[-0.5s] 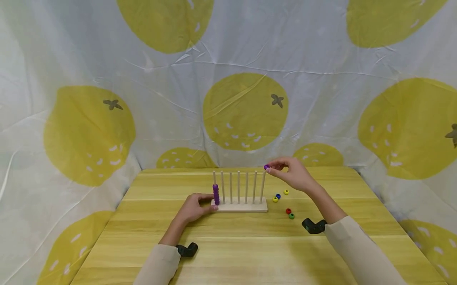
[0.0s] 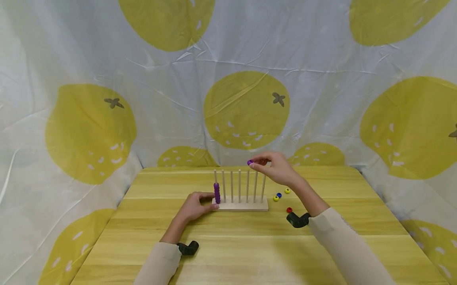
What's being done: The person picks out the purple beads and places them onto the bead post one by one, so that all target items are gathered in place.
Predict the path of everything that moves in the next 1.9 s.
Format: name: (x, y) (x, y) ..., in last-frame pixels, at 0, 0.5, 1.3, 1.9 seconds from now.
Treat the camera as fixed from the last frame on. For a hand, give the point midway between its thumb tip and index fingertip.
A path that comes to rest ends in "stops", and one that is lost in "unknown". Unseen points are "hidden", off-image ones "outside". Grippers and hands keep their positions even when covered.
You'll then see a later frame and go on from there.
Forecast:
purple bead: (250, 162) (235, 164) (217, 166) (216, 182)
right hand: (245, 165) (229, 166) (211, 169) (210, 171)

